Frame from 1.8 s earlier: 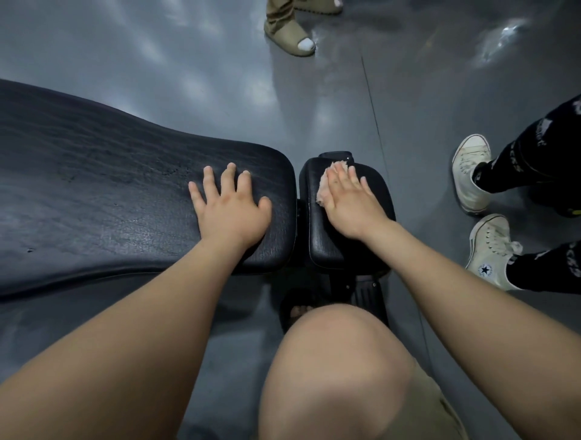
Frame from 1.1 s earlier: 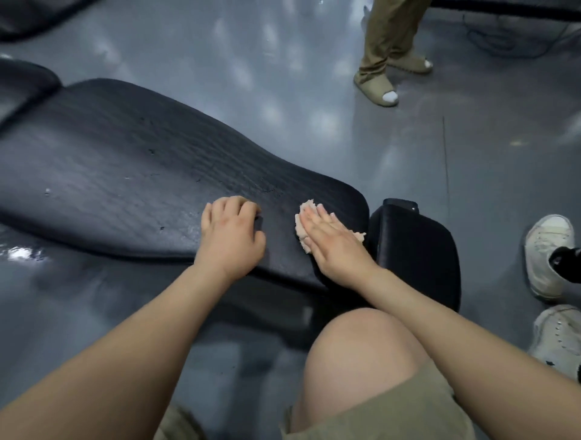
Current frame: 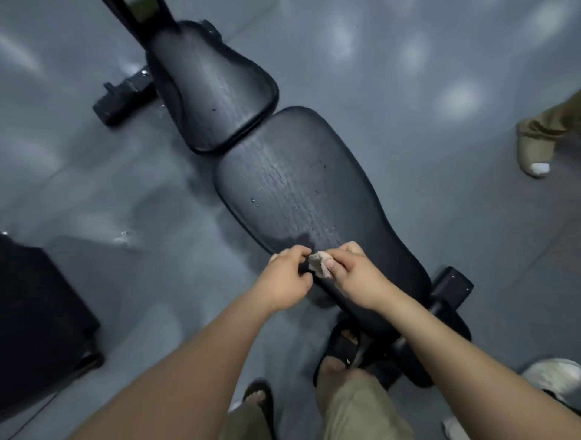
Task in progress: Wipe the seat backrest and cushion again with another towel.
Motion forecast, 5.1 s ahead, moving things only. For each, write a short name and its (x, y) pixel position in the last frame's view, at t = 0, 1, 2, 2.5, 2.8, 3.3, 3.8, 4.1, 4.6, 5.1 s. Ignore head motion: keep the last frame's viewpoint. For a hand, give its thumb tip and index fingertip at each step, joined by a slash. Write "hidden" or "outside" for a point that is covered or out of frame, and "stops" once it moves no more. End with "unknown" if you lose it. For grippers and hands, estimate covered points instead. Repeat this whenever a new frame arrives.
beige towel: (319, 264) outside outside outside outside outside outside outside outside outside
left hand: (308, 277)/(307, 254) outside outside outside outside outside outside outside outside outside

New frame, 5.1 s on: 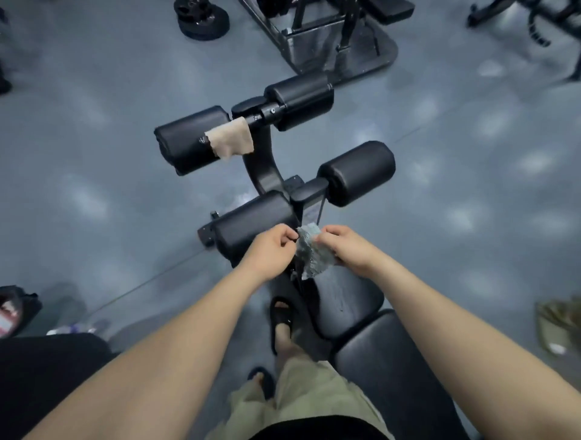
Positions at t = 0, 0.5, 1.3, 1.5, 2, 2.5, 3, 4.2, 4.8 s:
light green towel: (314, 252) (366, 300) (344, 270) (336, 258) (353, 265) (327, 246) (366, 276) (339, 305) (355, 312)
left hand: (289, 241)/(297, 238) (301, 298)/(305, 298) (320, 286)/(311, 257) (319, 287)/(310, 257) (318, 286)/(310, 256) (319, 286)/(311, 256) (318, 286)/(311, 257) (317, 295)/(306, 280) (320, 326)/(307, 313)
right hand: (314, 240)/(324, 243) (373, 289)/(375, 295) (340, 279)/(341, 275) (333, 267)/(333, 263) (349, 270)/(352, 270) (326, 247)/(329, 245) (368, 277)/(370, 281) (339, 304)/(343, 297) (354, 317)/(351, 309)

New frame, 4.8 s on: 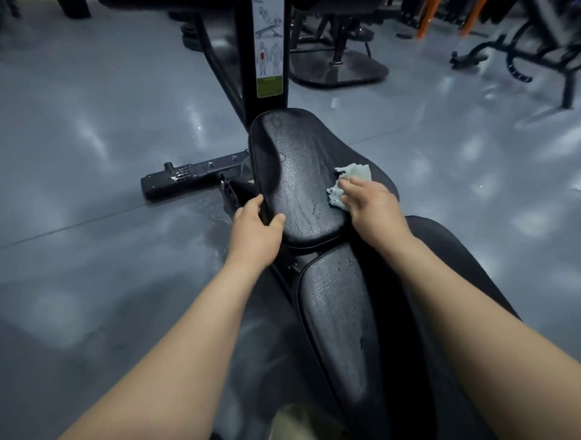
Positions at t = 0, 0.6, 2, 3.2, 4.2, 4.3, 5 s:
light green towel: (349, 183) (369, 185) (292, 216) (294, 160) (282, 117) (296, 126) (299, 117)
left hand: (281, 213)/(259, 195) (278, 215)/(257, 196) (274, 217)/(265, 198) (258, 202)/(265, 202) (285, 192)/(258, 194) stops
right hand: (347, 199)/(341, 187) (368, 199)/(364, 178) (303, 243)/(289, 220) (290, 179)/(286, 158) (288, 123)/(289, 109) (293, 142)/(292, 129) (303, 121)/(304, 108)

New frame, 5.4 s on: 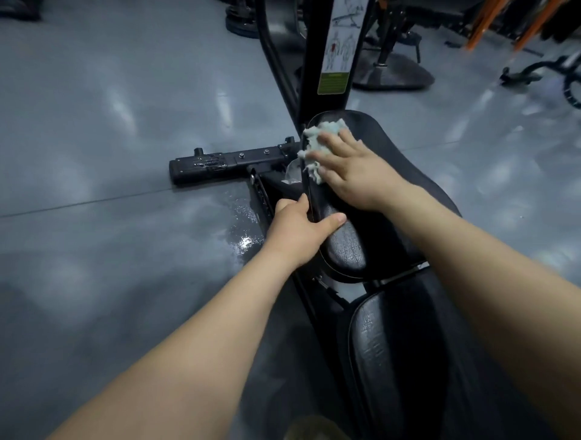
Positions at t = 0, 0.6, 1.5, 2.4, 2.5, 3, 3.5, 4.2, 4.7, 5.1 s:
light green towel: (321, 145) (319, 141) (411, 234) (428, 190) (418, 179) (359, 119) (343, 132) (407, 232) (488, 301) (476, 295)
left hand: (342, 215)/(312, 199) (270, 211)/(275, 225) (338, 224)/(333, 233) (348, 208)/(309, 214) (347, 209)/(310, 215) (347, 210)/(314, 216) (346, 210)/(312, 214) (342, 247)/(315, 226) (384, 285)/(376, 269) (394, 305)/(390, 294)
right hand: (324, 167)/(309, 152) (317, 162)/(303, 148) (409, 266)/(398, 228) (434, 195)/(442, 179) (425, 183)/(432, 168) (362, 119)/(370, 113) (340, 145)/(335, 123) (402, 253)/(392, 228) (495, 277)/(497, 262) (468, 305)/(473, 278)

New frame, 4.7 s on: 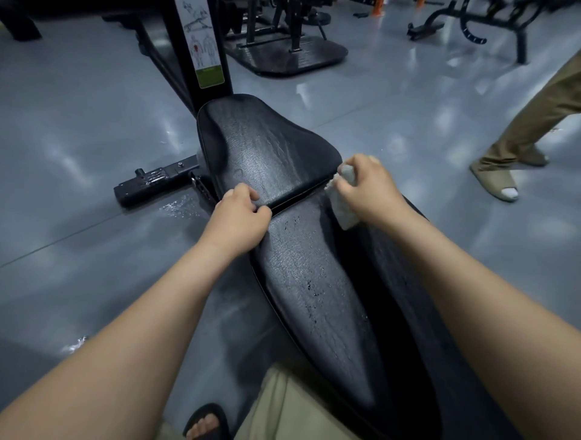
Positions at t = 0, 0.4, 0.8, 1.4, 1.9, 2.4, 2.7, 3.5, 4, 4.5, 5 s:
light green towel: (342, 200) (338, 199) (322, 193) (275, 230) (268, 249) (273, 249) (331, 202) (367, 177) (380, 183) (374, 190) (391, 200)
left hand: (261, 209)/(257, 201) (273, 220)/(271, 215) (273, 230)/(264, 219) (262, 232)/(260, 224) (240, 238)/(257, 234) (245, 235)/(256, 237) (268, 220)/(275, 214) (307, 222)/(306, 205) stops
right hand: (339, 180)/(340, 170) (331, 207)/(335, 189) (322, 208)/(319, 188) (284, 238)/(268, 232) (276, 252)/(256, 250) (287, 250)/(268, 252) (338, 203)/(329, 205) (378, 183)/(366, 173) (391, 188)/(378, 177) (384, 196)/(375, 187) (404, 210)/(389, 196)

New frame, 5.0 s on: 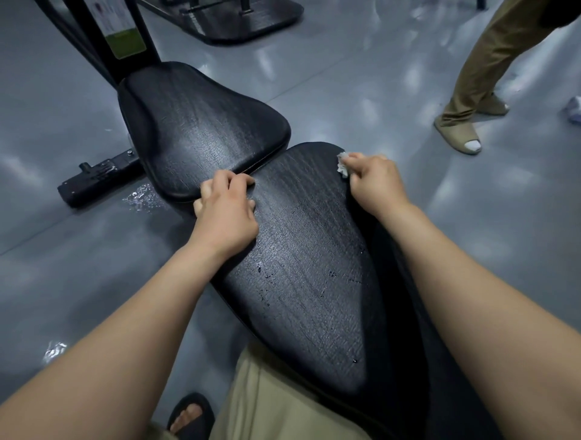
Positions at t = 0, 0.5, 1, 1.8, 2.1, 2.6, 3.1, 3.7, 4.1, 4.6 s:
light green towel: (343, 164) (349, 179) (349, 180) (335, 188) (316, 217) (292, 220) (285, 219) (347, 197) (372, 186) (353, 229)
right hand: (356, 174)/(341, 161) (366, 187)/(347, 175) (368, 190)/(348, 181) (347, 192)/(331, 180) (328, 227)/(310, 214) (304, 226)/(284, 218) (299, 224)/(279, 219) (360, 202)/(345, 200) (383, 191)/(368, 181) (368, 242)/(347, 227)

